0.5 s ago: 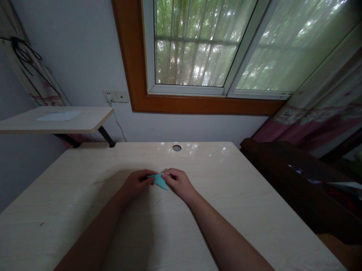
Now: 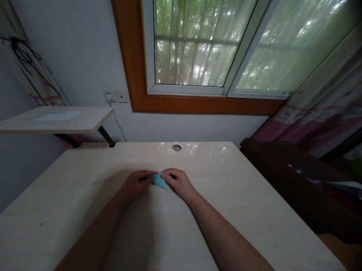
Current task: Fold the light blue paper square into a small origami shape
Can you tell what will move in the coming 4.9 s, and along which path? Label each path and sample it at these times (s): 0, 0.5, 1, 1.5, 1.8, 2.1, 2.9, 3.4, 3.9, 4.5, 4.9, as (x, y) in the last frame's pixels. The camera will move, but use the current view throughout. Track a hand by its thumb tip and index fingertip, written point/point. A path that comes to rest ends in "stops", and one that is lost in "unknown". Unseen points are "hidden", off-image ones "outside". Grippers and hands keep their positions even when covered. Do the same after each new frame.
left hand: (154, 179)/(157, 174) (153, 178)/(156, 172) (152, 178)/(156, 173) (152, 178)/(156, 173) (152, 178)/(155, 173) (153, 178)/(156, 173) (156, 184)/(158, 174) stops

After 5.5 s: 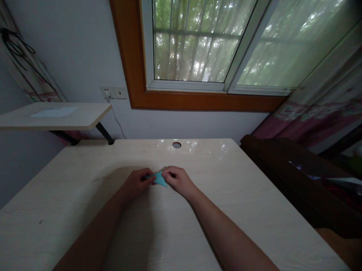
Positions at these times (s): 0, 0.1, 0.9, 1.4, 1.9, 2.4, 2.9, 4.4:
left hand: (156, 177)/(154, 181) (156, 178)/(154, 182) (154, 176)/(154, 180) (152, 173)/(151, 175) (150, 170)/(152, 176) (154, 176)/(157, 172) stops

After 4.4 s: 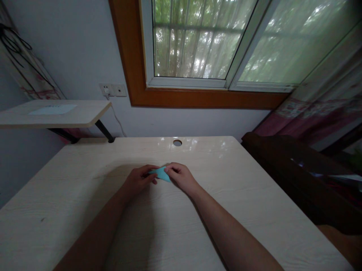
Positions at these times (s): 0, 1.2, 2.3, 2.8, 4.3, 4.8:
left hand: (157, 175)/(159, 169) (156, 173)/(154, 176) (156, 172)/(154, 175) (157, 174)/(161, 166) (155, 171)/(155, 168) (157, 173)/(157, 168)
right hand: (165, 169)/(164, 173) (160, 178)/(162, 180) (163, 171)/(163, 174) (164, 171)/(164, 174) (163, 172)/(164, 164) unknown

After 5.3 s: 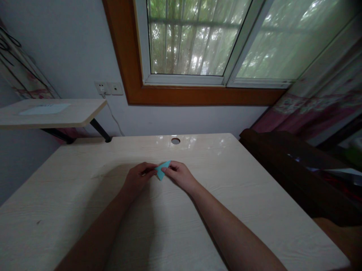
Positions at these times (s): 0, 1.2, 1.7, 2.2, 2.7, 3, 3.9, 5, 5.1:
left hand: (156, 172)/(157, 167) (154, 168)/(153, 172) (155, 171)/(155, 174) (158, 175)/(157, 174) (159, 174)/(157, 174) (158, 174)/(158, 178) (158, 175)/(156, 181) (154, 169)/(152, 173) (153, 168)/(151, 172)

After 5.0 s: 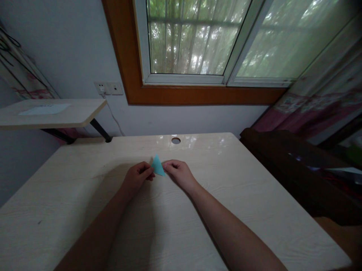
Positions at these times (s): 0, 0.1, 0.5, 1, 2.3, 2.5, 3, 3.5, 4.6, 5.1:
light blue folded paper: (158, 166) (157, 164) (154, 162) (158, 166) (163, 177) (162, 177) (162, 173) (160, 180) (154, 169) (152, 165)
left hand: (154, 169)/(152, 173) (153, 168)/(151, 172) (150, 165)/(149, 169) (154, 168)/(153, 173) (158, 178)/(155, 181) (158, 178)/(155, 181) (157, 175)/(154, 179) (157, 170)/(156, 171) (144, 162)/(145, 166) (141, 160)/(141, 163)
right hand: (164, 165)/(163, 167) (166, 163)/(163, 166) (162, 169)/(161, 174) (161, 168)/(160, 168) (166, 166)/(164, 168) (167, 166)/(164, 167) (163, 167)/(162, 169) (161, 174)/(160, 176) (166, 170)/(164, 171) (168, 162)/(165, 161)

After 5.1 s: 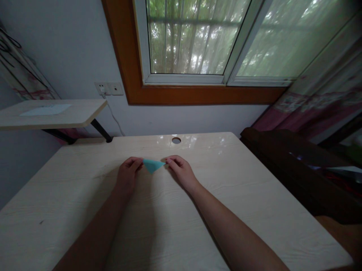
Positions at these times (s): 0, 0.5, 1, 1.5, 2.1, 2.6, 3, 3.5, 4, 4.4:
light blue folded paper: (153, 165) (157, 167) (160, 167) (158, 165) (159, 167) (158, 172) (160, 174) stops
left hand: (142, 160)/(142, 162) (147, 164)/(149, 155) (155, 169)/(159, 166) (157, 170)/(156, 159) (158, 172)/(156, 160) (154, 168)/(156, 165) (155, 171)/(155, 168) (155, 172)/(156, 169) stops
right hand: (169, 161)/(166, 161) (167, 165)/(166, 167) (167, 163)/(166, 168) (164, 167)/(163, 170) (162, 170)/(160, 173) (163, 173)/(163, 177) (164, 174)/(164, 175) (163, 174)/(162, 172) (163, 173)/(161, 168) (163, 172)/(161, 168)

